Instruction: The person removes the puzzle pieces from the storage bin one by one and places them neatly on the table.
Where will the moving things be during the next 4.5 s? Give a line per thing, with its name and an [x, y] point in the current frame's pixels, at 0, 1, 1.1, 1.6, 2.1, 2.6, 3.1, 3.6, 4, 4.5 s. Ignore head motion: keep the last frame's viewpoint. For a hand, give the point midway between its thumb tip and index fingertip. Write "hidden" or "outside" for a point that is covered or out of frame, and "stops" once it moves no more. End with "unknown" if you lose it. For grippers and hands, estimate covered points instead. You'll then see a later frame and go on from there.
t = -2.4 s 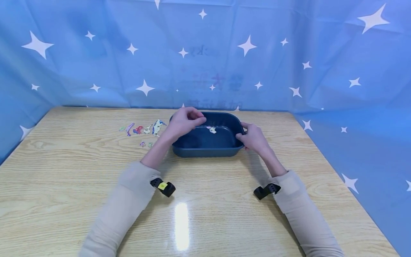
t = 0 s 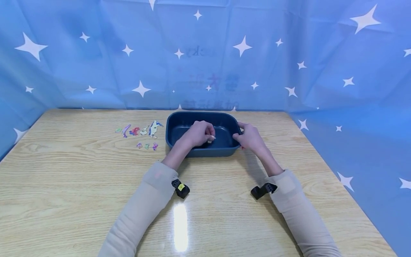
white unicorn puzzle piece: [211, 138] [198, 124] [195, 123] [176, 122] [152, 129] [138, 134] [131, 144] stops
left hand: [219, 138] [201, 123] [198, 122] [178, 121] [155, 126] [142, 133] [133, 143] [130, 141] [137, 136] [152, 127]

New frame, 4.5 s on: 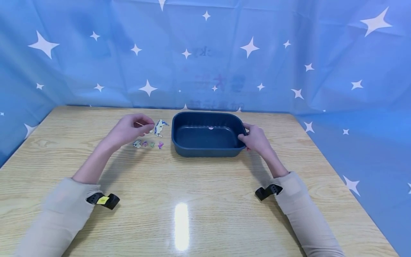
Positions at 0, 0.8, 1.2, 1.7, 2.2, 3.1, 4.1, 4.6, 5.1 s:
left hand: [158, 125] [194, 118] [211, 118] [219, 118] [219, 126] [217, 136] [225, 129] [223, 126] [210, 124]

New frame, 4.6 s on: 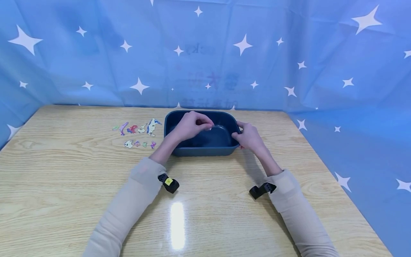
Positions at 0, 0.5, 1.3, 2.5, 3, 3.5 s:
tiny pink puzzle piece: [210, 128] [198, 125] [162, 120] [122, 142] [121, 144] [119, 145]
left hand: [217, 125] [203, 123] [166, 119] [126, 141] [124, 142] [120, 140]

